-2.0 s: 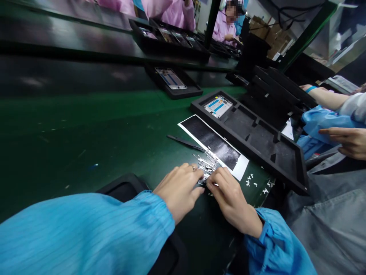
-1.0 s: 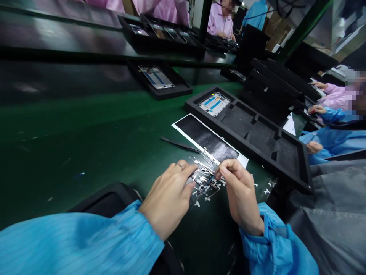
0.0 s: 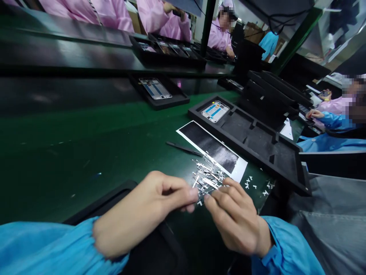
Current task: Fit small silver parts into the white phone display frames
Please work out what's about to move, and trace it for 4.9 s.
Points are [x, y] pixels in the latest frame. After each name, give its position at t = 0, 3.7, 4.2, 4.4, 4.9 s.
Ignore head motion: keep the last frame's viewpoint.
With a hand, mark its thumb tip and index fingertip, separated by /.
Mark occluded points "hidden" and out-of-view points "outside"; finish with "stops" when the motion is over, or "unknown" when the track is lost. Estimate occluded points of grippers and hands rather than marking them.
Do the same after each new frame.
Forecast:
small silver part: [196, 183] hidden outside outside outside
right hand: [217, 214]/[198, 209] outside outside outside unknown

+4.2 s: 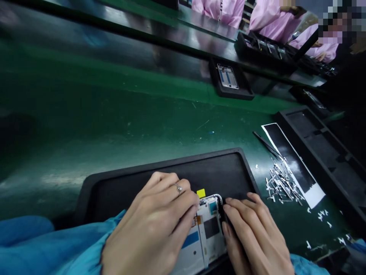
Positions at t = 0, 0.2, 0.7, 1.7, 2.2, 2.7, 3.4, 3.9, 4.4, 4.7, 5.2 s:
left hand: [198, 206]/[198, 214] [197, 205]/[196, 215] [198, 196]/[197, 215] [191, 197]/[198, 215] [189, 199]/[191, 217] [188, 198]/[196, 217] [190, 199]/[196, 212] [189, 195]/[196, 210] [182, 210]/[194, 213] [181, 210]/[196, 207] [178, 209]/[195, 210]
right hand: [230, 223]/[221, 209] [225, 230]/[213, 220] [219, 239]/[203, 230] [217, 238]/[206, 234] [216, 238]/[208, 232] [217, 233]/[206, 229] [212, 234]/[205, 230] [214, 232]/[206, 233] [217, 230]/[207, 229] [215, 226]/[206, 232] [217, 226]/[206, 225]

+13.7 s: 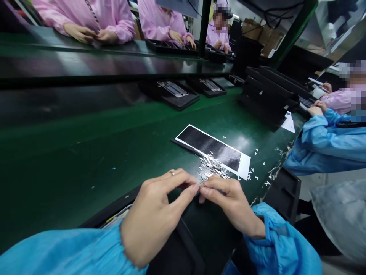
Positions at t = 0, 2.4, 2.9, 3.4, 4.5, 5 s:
small silver part: [199, 186] hidden hidden hidden [93, 229] [94, 227]
white-edged sheet with black film: [213, 149] [215, 142] [212, 140] [213, 144] stops
right hand: [202, 190]/[200, 205] [233, 160]/[234, 154] [208, 153]/[208, 145] [177, 187]/[173, 185] [120, 242]/[110, 243] [100, 248]/[112, 250]

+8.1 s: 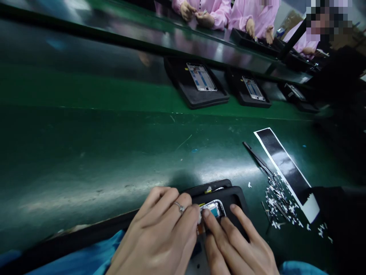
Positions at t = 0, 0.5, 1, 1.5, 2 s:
left hand: [185, 212]/[197, 225] [188, 223]/[199, 219] [192, 227]/[196, 229] [185, 214]/[195, 228] [168, 229]/[191, 215]

